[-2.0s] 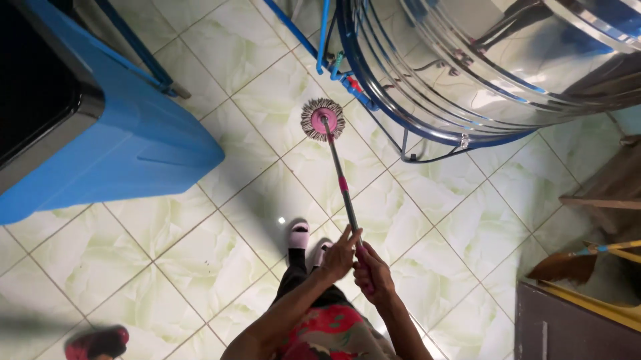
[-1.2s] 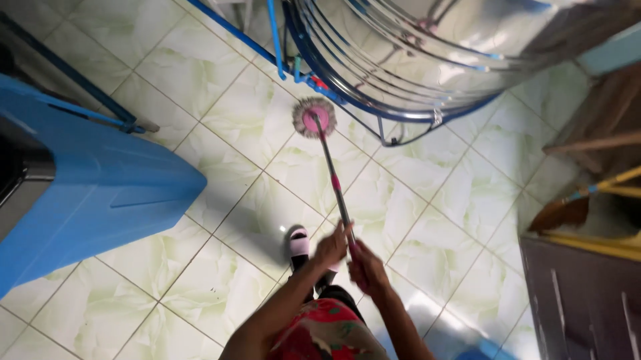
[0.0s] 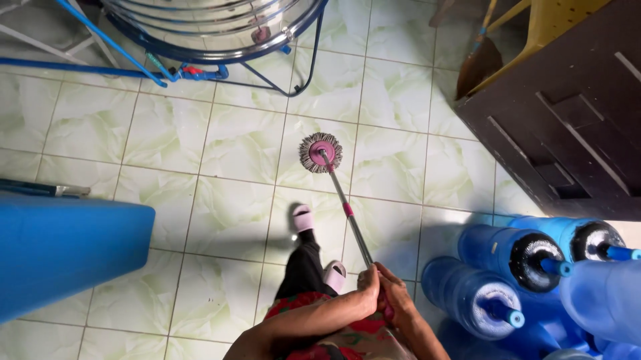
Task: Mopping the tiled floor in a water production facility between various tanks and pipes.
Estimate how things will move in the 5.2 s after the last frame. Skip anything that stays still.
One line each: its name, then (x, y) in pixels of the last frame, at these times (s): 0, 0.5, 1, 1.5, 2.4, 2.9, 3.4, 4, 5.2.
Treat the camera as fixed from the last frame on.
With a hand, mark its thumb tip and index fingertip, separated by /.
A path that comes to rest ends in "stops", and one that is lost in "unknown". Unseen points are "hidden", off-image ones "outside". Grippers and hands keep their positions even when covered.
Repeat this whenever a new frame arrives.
pink spin mop with metal handle: (348, 210) (342, 138) (367, 150) (386, 102) (319, 45) (332, 54) (321, 36) (416, 53) outside
left hand: (372, 263)/(381, 272) (366, 194)/(371, 202) (398, 191)/(404, 202) (425, 149)/(437, 157) (346, 79)/(349, 85) (367, 91)/(358, 101) (348, 68)/(350, 77) (474, 84)/(466, 83) (424, 11)/(420, 17)
right hand: (379, 272)/(375, 263) (366, 180)/(359, 177) (403, 196)/(396, 195) (447, 151)/(432, 146) (350, 76)/(344, 77) (371, 89)/(364, 89) (356, 66)/(349, 64) (485, 84)/(468, 84) (428, 13)/(420, 15)

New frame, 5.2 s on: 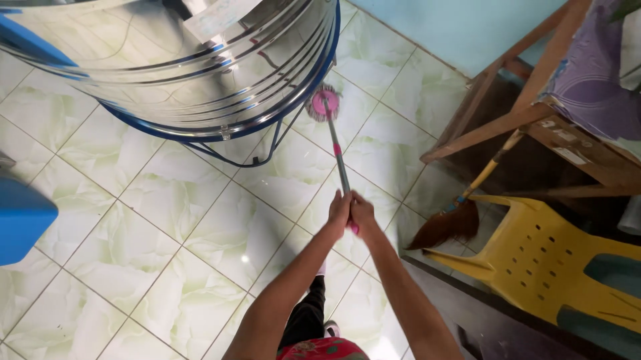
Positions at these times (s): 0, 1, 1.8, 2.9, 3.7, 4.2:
pink spin mop with metal handle: (338, 150) (360, 134) (409, 78) outside outside outside
left hand: (348, 192)/(348, 192) (387, 178)/(395, 192) (431, 127)/(425, 138) (440, 6)/(444, 18) outside outside
right hand: (351, 196)/(346, 191) (392, 180)/(383, 180) (446, 115)/(438, 114) outside/(441, 0) outside outside

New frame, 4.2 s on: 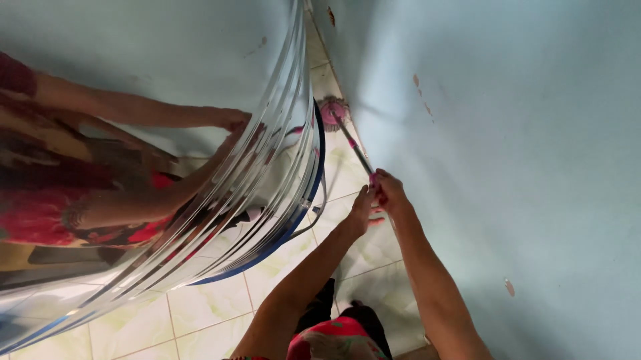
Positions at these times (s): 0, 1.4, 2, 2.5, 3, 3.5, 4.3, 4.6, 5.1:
pink spin mop with metal handle: (353, 144) (352, 109) (366, 188) (335, 113) (355, 139) (329, 74) (364, 195) (352, 148) (345, 146)
left hand: (373, 188)/(376, 190) (372, 144)/(363, 146) (411, 244)/(417, 252) (360, 150)/(356, 152) (383, 196)/(378, 189) (359, 115)/(350, 115) (397, 251)/(391, 243) (371, 191)/(369, 183) (359, 196)/(362, 189)
right hand: (376, 174)/(375, 169) (374, 136)/(374, 141) (417, 243)/(410, 235) (361, 144)/(358, 141) (385, 188)/(382, 184) (354, 101)/(349, 101) (399, 246)/(393, 240) (375, 189)/(372, 184) (364, 189)/(360, 187)

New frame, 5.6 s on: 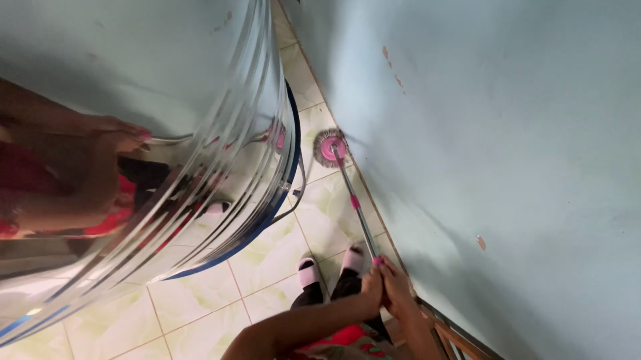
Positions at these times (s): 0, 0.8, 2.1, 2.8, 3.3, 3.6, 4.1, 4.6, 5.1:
pink spin mop with metal handle: (355, 202) (367, 242) (342, 185) (336, 238) (338, 240) (335, 224) (329, 166) (337, 251) (339, 223)
left hand: (375, 262)/(387, 274) (390, 288)/(408, 296) (352, 232)/(354, 236) (347, 296)/(347, 285) (358, 300)/(354, 288) (350, 280)/(344, 267) (335, 203)/(341, 211) (341, 317)/(354, 323) (342, 274)/(354, 286)
right hand: (382, 265)/(380, 255) (415, 314)/(407, 302) (356, 241)/(353, 233) (350, 307)/(347, 295) (364, 311)/(361, 299) (355, 288)/(348, 276) (342, 211)/(337, 208) (348, 328)/(351, 316) (353, 291)/(351, 279)

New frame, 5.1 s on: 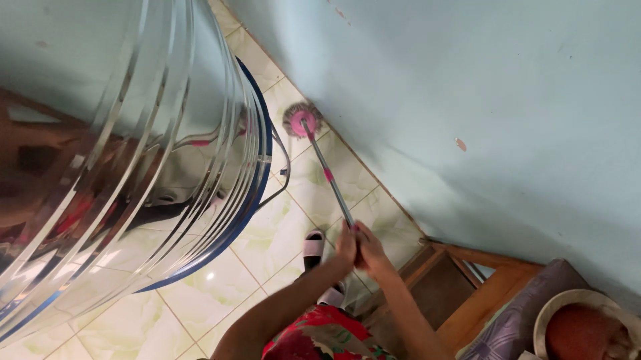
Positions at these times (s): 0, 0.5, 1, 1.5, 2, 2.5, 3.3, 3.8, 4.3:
pink spin mop with metal handle: (329, 175) (332, 183) (351, 221) (334, 208) (323, 216) (303, 239) (298, 258) (261, 314) (312, 253)
left hand: (345, 222)/(360, 231) (348, 236)/(349, 230) (373, 290)/(365, 273) (342, 256)/(350, 258) (318, 271)/(321, 260) (289, 293)/(292, 278) (269, 325)/(274, 311) outside (285, 308)/(290, 292)
right hand: (359, 232)/(355, 224) (354, 242)/(351, 232) (381, 294)/(376, 283) (349, 265)/(346, 254) (321, 278)/(322, 266) (288, 299)/(291, 288) (287, 284)/(297, 271) (244, 336)/(259, 323) (302, 270)/(305, 265)

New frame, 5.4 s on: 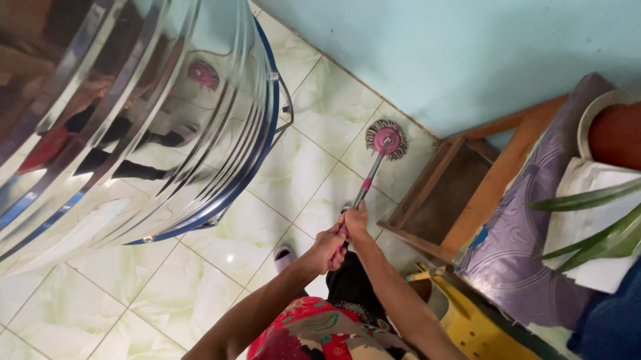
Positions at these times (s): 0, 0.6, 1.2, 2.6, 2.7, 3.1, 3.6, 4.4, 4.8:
pink spin mop with metal handle: (367, 184) (372, 187) (363, 239) (303, 209) (308, 207) (334, 260) (318, 225) (326, 236) (336, 260)
left hand: (344, 233)/(344, 221) (353, 239)/(355, 229) (346, 300)/(343, 271) (302, 274)/(303, 264) (323, 270)/(323, 264) (350, 295)/(356, 300) (341, 241)/(346, 247) (349, 247)/(357, 250) (350, 267)/(357, 266)
right hand: (349, 209)/(352, 204) (360, 213)/(360, 209) (352, 260)/(355, 255) (308, 229)/(309, 217) (320, 229)/(322, 219) (353, 296)/(351, 272) (333, 262)/(328, 245) (353, 266)/(345, 251) (371, 289)/(357, 274)

